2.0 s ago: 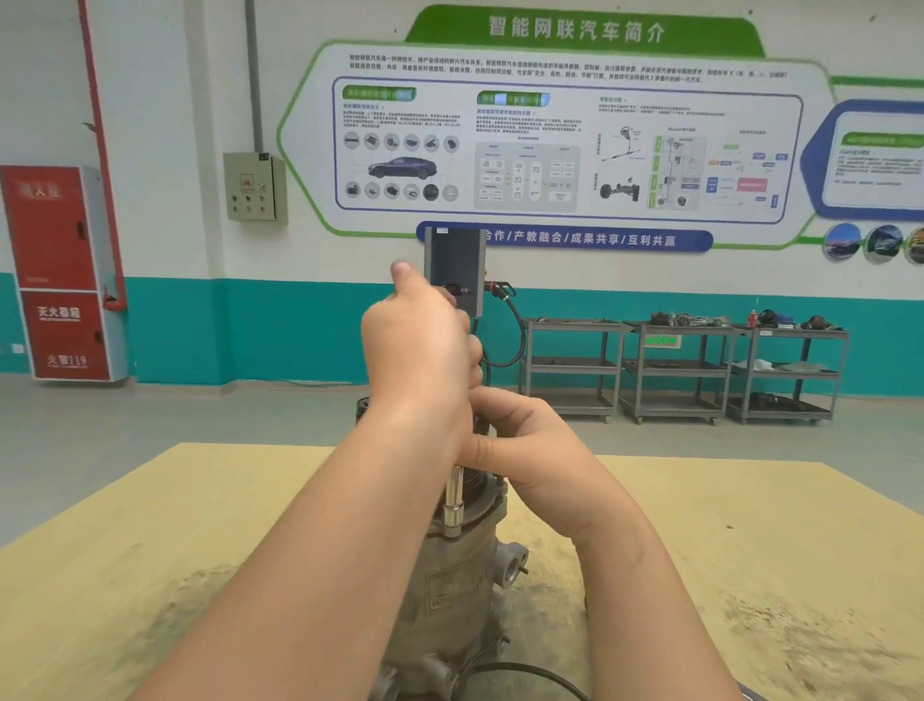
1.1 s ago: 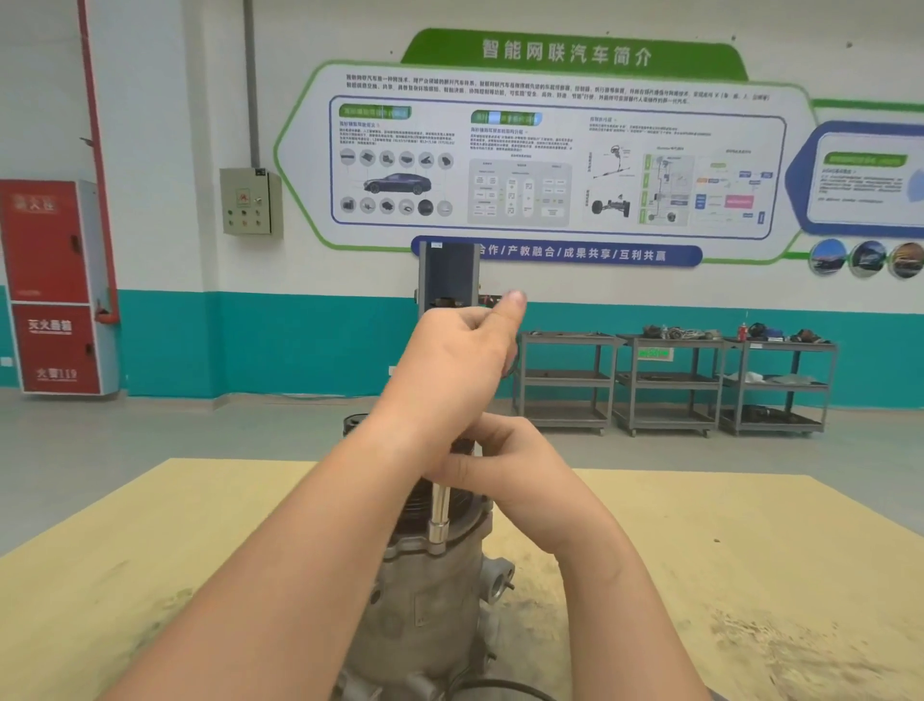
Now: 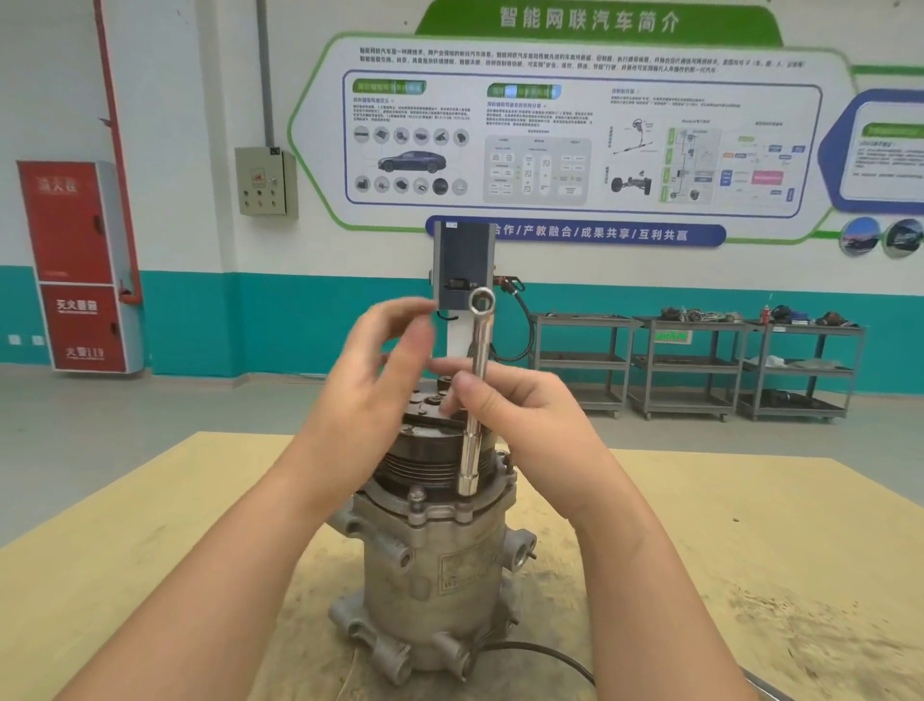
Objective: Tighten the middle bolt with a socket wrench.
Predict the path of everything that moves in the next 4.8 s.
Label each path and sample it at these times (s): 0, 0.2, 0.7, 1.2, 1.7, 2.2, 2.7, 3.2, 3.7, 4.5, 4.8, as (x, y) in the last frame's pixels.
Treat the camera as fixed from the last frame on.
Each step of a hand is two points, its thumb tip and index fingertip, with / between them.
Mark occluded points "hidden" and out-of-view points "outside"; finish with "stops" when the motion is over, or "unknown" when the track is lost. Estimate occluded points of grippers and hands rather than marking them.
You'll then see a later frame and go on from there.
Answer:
L-shaped chrome socket wrench: (476, 390) (499, 349) (482, 387) (487, 397) (489, 398) (486, 393) (479, 394) (481, 394) (490, 394) (481, 392) (488, 399)
left hand: (431, 315)/(450, 304) (423, 551)/(390, 398) (498, 535)/(380, 422) (468, 404)/(481, 383) (503, 405)/(492, 391) (511, 407)/(488, 395) (490, 401)/(501, 402) (501, 409)/(508, 408) (511, 417)/(511, 402) (504, 422)/(508, 412) (508, 427)/(514, 418)
right hand: (452, 375)/(431, 393) (481, 322)/(459, 313) (456, 355)/(451, 300) (469, 359)/(454, 325) (481, 362)/(454, 362) (468, 357)/(490, 377) (480, 378)/(460, 373) (480, 376)/(459, 378) (485, 382)/(479, 385) (479, 369)/(444, 376) (459, 387)/(483, 390)

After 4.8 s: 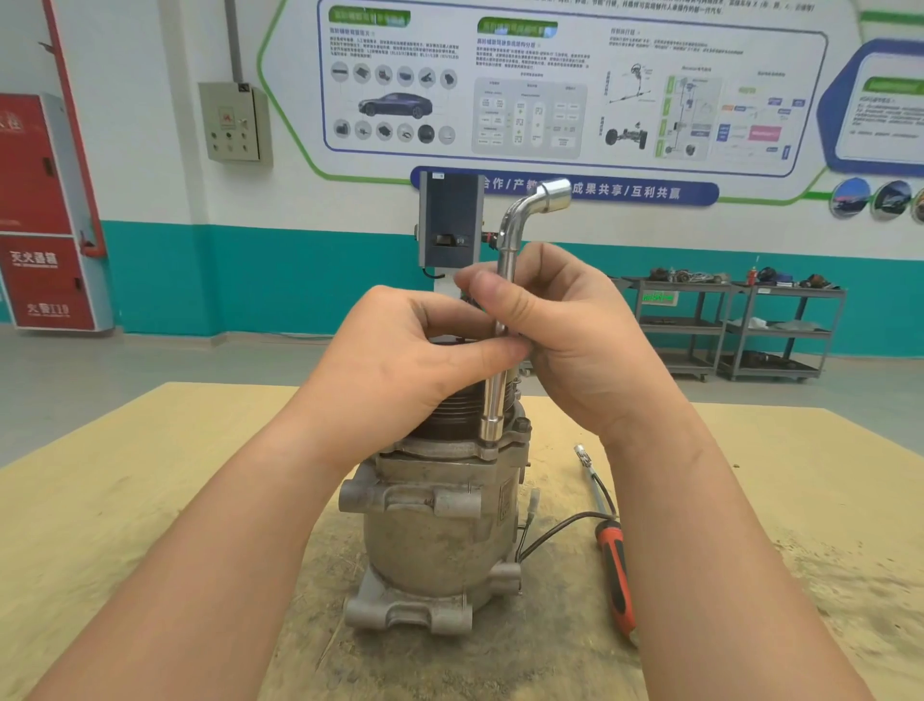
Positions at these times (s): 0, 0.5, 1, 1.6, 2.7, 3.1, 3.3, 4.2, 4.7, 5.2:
left hand: (526, 347)/(532, 339) (539, 335)/(525, 329) (532, 335)/(523, 328) (513, 344)/(511, 353) (528, 342)/(524, 330) (512, 324)/(528, 307) (533, 336)/(522, 335) (511, 327)/(514, 332) (523, 335)/(520, 329) (469, 303)/(466, 280)
right hand: (468, 297)/(495, 307) (503, 277)/(461, 286) (504, 281)/(468, 292) (494, 275)/(474, 289) (485, 289)/(509, 291) (483, 279)/(484, 291) (473, 288)/(502, 294) (494, 268)/(463, 276) (494, 276)/(465, 290) (481, 261)/(452, 282)

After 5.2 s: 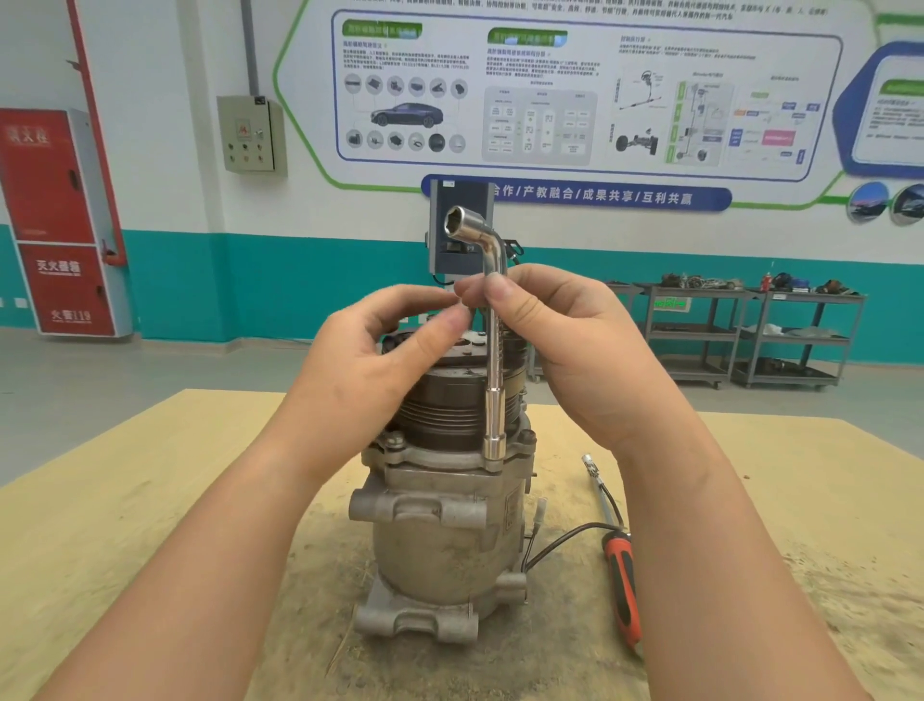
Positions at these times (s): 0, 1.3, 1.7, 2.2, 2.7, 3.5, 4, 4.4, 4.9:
L-shaped chrome socket wrench: (494, 335) (513, 325) (499, 336) (491, 333) (481, 338) (502, 331) (468, 321) (508, 334) (557, 339)
grey metal compressor with pulley: (449, 489) (441, 510) (442, 515) (442, 515) (442, 515) (442, 515) (446, 510) (453, 508) (466, 521)
left hand: (474, 321)/(472, 297) (454, 508)/(438, 448) (444, 334)/(452, 322) (513, 360)/(516, 357) (506, 356)/(524, 350) (416, 420)/(407, 283) (415, 526)/(429, 410) (517, 537)/(398, 441) (579, 362)/(539, 349)
right hand: (486, 280)/(458, 300) (502, 238)/(487, 204) (484, 266)/(444, 241) (478, 291)/(454, 304) (463, 301)/(447, 312) (477, 275)/(515, 292) (465, 264)/(487, 278) (496, 298)/(469, 282) (524, 283)/(526, 297)

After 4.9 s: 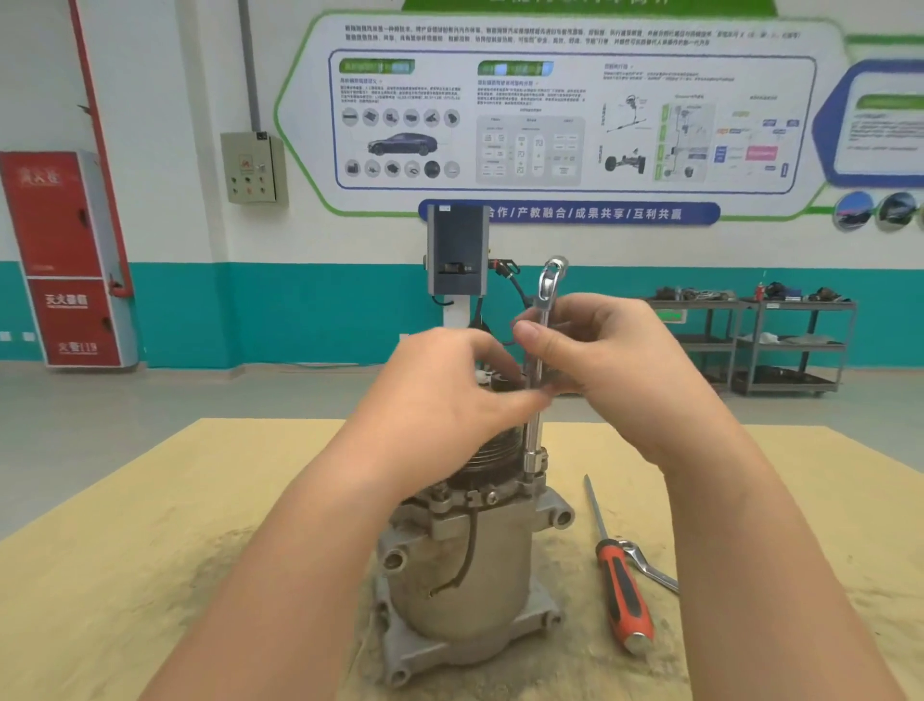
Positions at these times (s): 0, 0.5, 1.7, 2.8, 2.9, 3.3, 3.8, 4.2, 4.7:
L-shaped chrome socket wrench: (537, 370) (529, 365) (533, 371) (531, 369) (529, 370) (537, 373) (534, 373) (541, 350) (450, 363)
left hand: (555, 390)/(523, 379) (564, 356)/(553, 374) (561, 350)/(555, 376) (554, 355)/(550, 385) (551, 358)/(548, 388) (552, 364)/(553, 378) (556, 363)/(548, 369) (446, 469)/(462, 357) (416, 416)/(425, 385)
right hand: (508, 324)/(510, 335) (505, 336)/(497, 341) (499, 344)/(507, 356) (512, 348)/(495, 356) (519, 344)/(495, 356) (535, 337)/(504, 342) (509, 340)/(500, 355) (516, 268)/(521, 307) (437, 294)/(430, 326)

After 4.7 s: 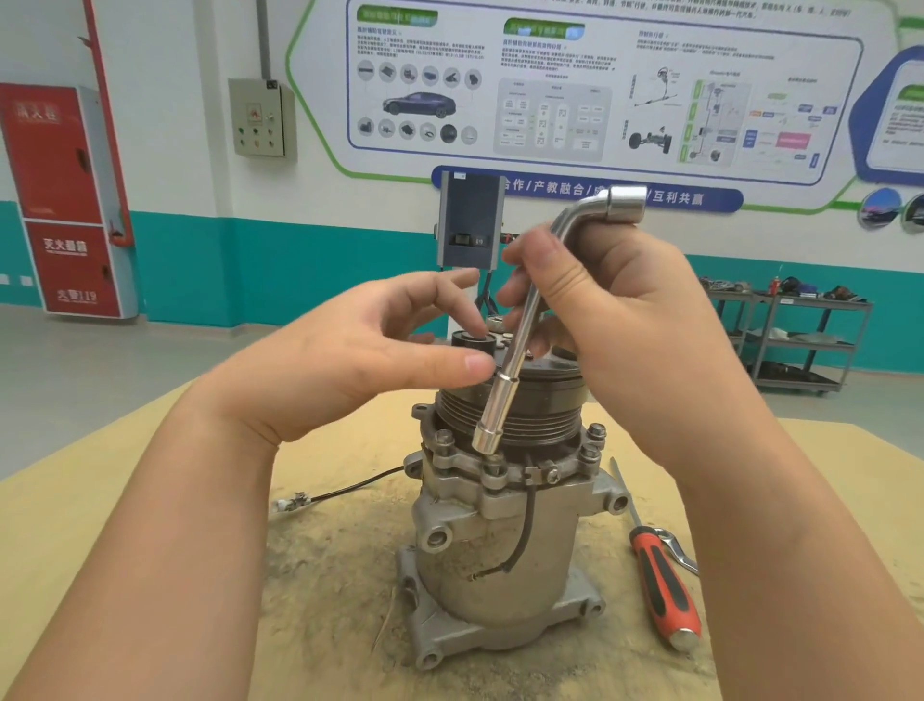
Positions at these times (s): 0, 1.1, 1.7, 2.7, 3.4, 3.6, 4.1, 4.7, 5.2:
L-shaped chrome socket wrench: (527, 318) (522, 330) (510, 325) (503, 329) (515, 330) (501, 334) (505, 334) (512, 331) (486, 292)
left hand: (487, 377)/(493, 342) (533, 373)/(510, 363) (536, 349)/(548, 340) (518, 344)/(542, 326) (524, 349)/(552, 328) (521, 354)/(540, 339) (521, 349)/(547, 340) (539, 358)/(570, 362) (504, 310)/(529, 290)
right hand: (520, 232)/(505, 273) (503, 291)/(503, 278) (475, 273)/(514, 304) (489, 284)/(470, 293) (494, 289)/(499, 311) (469, 279)/(485, 299) (485, 289)/(480, 285) (490, 276)/(489, 301) (474, 239)/(461, 255)

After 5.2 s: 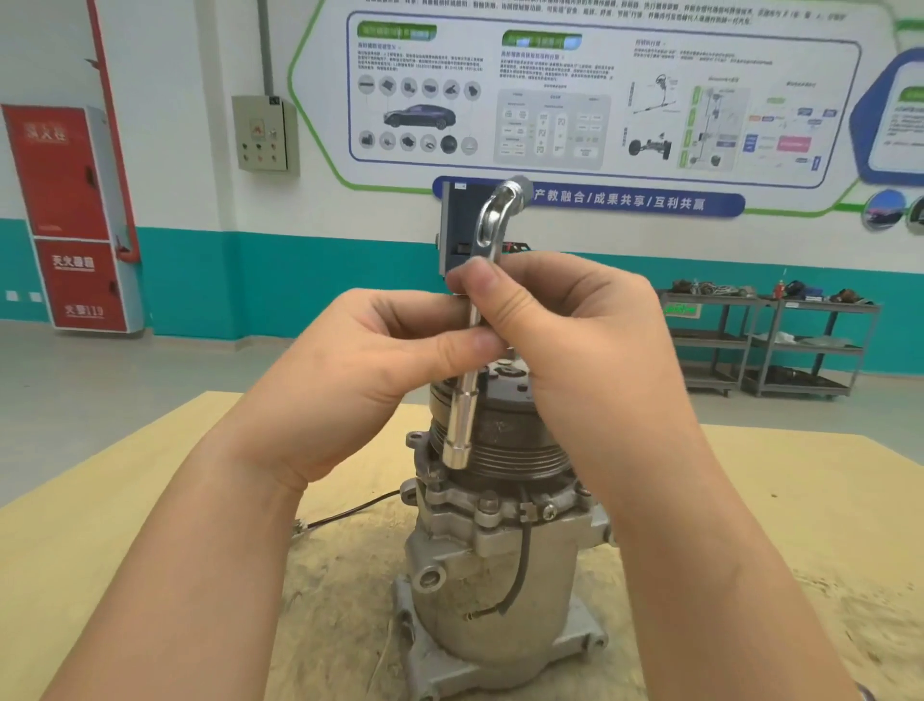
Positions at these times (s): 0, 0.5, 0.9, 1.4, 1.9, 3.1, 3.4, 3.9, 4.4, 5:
L-shaped chrome socket wrench: (475, 327) (438, 337) (434, 343) (437, 346) (439, 352) (451, 362) (448, 351) (445, 356) (431, 355) (446, 362)
left hand: (492, 346)/(520, 321) (458, 358)/(483, 339) (449, 371)/(480, 347) (445, 374)/(468, 341) (468, 377)/(458, 350) (477, 368)/(476, 366) (468, 369)/(492, 353) (471, 363)/(498, 364) (465, 360)/(494, 355) (482, 373)/(509, 383)
right hand: (460, 274)/(448, 290) (417, 290)/(406, 299) (420, 288)/(401, 301) (412, 289)/(419, 309) (404, 301)/(424, 315) (422, 293)/(447, 309) (424, 299)/(431, 304) (413, 303)/(434, 317) (436, 297)/(409, 303) (406, 300)/(419, 309)

